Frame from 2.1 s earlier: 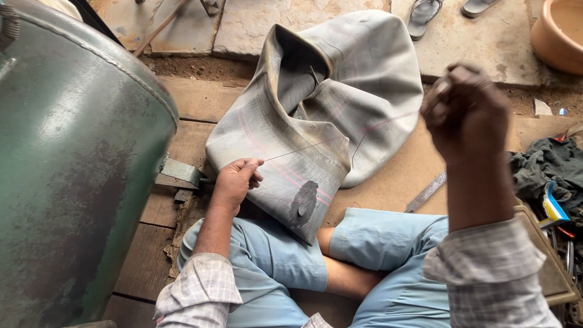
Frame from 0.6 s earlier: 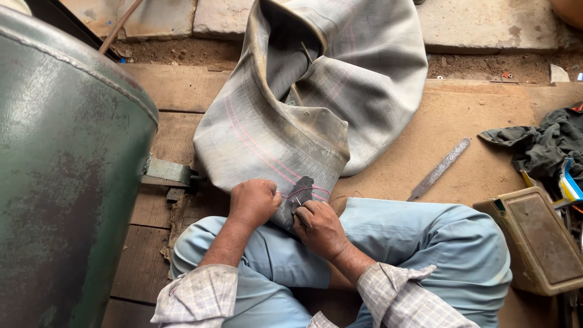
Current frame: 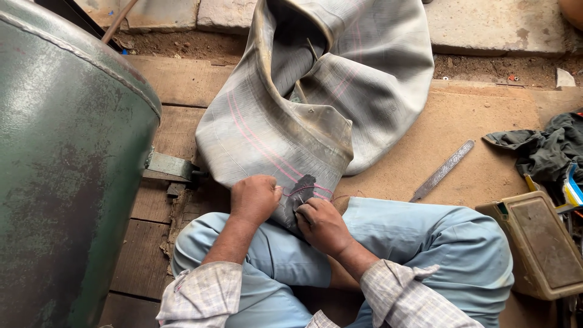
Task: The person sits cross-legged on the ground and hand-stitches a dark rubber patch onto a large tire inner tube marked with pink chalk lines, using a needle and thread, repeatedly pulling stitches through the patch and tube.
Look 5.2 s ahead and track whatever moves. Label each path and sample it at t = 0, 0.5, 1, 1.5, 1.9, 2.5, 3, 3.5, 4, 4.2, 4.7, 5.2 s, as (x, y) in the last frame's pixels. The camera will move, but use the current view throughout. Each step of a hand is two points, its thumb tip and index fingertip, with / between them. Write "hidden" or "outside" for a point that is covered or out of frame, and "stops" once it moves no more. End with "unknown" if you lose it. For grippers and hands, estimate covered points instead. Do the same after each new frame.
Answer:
gray tire inner tube with dark patch: (313, 103) (315, 105) (315, 105) (319, 107) (317, 107) (311, 109) (304, 110) (298, 110) (294, 110) (294, 110) (289, 112) (284, 113)
sewing needle with pink thread: (301, 201) (354, 165) (355, 153) (309, 201) (307, 203) (305, 187) (293, 198) stops
left hand: (282, 189)/(273, 191) (245, 167)/(248, 160) (223, 169)/(190, 156) (278, 194)/(284, 197) (272, 194)/(281, 199) (280, 196)/(284, 191) (305, 211)/(288, 194) (304, 209)/(292, 194) (304, 210)/(294, 195) (303, 210)/(295, 197) (300, 211)/(296, 199) (299, 212)/(296, 204)
right hand: (299, 217)/(300, 211) (363, 156)/(361, 135) (359, 156)/(356, 153) (317, 204)/(315, 200) (315, 205)/(313, 202) (308, 193)/(307, 184) (292, 196)/(293, 191) (293, 197)/(294, 192) (290, 196)/(293, 191) (290, 197)/(292, 191) (291, 200)/(292, 195) (286, 195)/(289, 195)

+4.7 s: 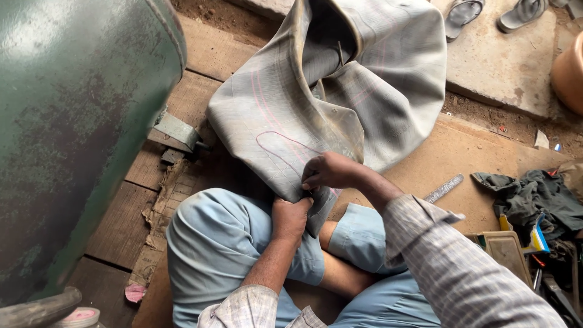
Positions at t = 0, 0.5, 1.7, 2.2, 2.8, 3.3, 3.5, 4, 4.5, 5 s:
gray tire inner tube with dark patch: (328, 100) (324, 99) (320, 99) (322, 100) (322, 100) (325, 102) (339, 88) (338, 100) stops
sewing needle with pink thread: (306, 189) (305, 188) (307, 192) (310, 192) (313, 198) (329, 216) (345, 178) (361, 198) (386, 198) (414, 198)
left hand: (313, 199)/(309, 187) (312, 200)/(308, 192) (309, 199)/(300, 190) (310, 199)/(303, 191) (309, 199)/(299, 185) (306, 200)/(299, 186) (311, 185)/(310, 182) (309, 179)/(302, 184) (309, 180)/(293, 187) (316, 180)/(280, 184)
right hand: (306, 187)/(306, 183) (301, 181)/(302, 182) (305, 187)/(304, 183) (308, 189)/(309, 183) (316, 203)/(325, 198) (331, 225)/(335, 219) (352, 185)/(351, 181) (365, 198)/(362, 202) (562, 223)/(548, 221) (424, 203)/(416, 193)

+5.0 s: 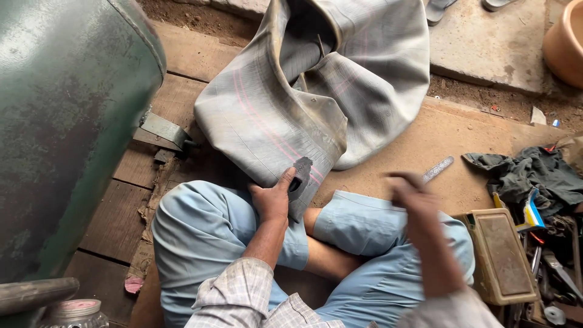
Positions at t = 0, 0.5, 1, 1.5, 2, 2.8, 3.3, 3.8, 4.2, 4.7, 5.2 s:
gray tire inner tube with dark patch: (312, 95) (301, 93) (292, 94) (292, 95) (293, 95) (304, 93) (302, 95) stops
sewing needle with pink thread: (388, 179) (293, 177) (289, 174) (286, 176) (310, 169) (310, 170) (311, 194) (310, 198) (345, 188) (454, 185) (556, 229)
left hand: (293, 169)/(262, 176) (286, 170)/(266, 175) (294, 181)/(271, 172) (292, 186)/(288, 178) (290, 187)/(285, 178) (290, 185)/(289, 178) (290, 185)/(284, 175) (291, 186)/(285, 176) (289, 185)/(285, 177) (289, 186)/(277, 173) (286, 184)/(279, 175)
right hand: (397, 184)/(390, 175) (293, 179)/(293, 178) (286, 169)/(290, 172) (283, 170)/(286, 172) (308, 172)/(315, 174) (315, 169)/(308, 174) (313, 194)/(319, 197) (311, 197)/(320, 205) (360, 183)/(355, 176) (471, 172)/(464, 166) outside

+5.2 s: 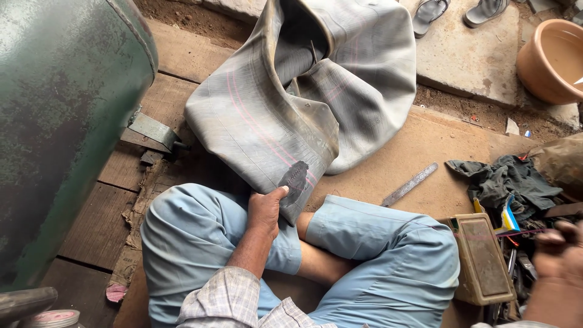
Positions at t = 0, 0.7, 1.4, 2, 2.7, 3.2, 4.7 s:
gray tire inner tube with dark patch: (302, 99) (289, 100) (284, 97) (289, 97) (296, 96) (296, 97) (286, 100)
sewing needle with pink thread: (537, 232) (286, 175) (286, 179) (290, 189) (291, 190) (289, 188) (273, 163)
left hand: (286, 187)/(278, 178) (261, 174)/(272, 176) (258, 172)/(275, 183) (280, 186)/(284, 185) (282, 185)/(284, 187) (282, 185)/(285, 189) (292, 193)/(291, 201)
right hand: (573, 228)/(569, 226) (292, 174)/(289, 173) (290, 181)/(290, 178) (294, 194)/(292, 192) (293, 193)/(291, 191) (292, 190)/(291, 187) (271, 163)/(275, 160)

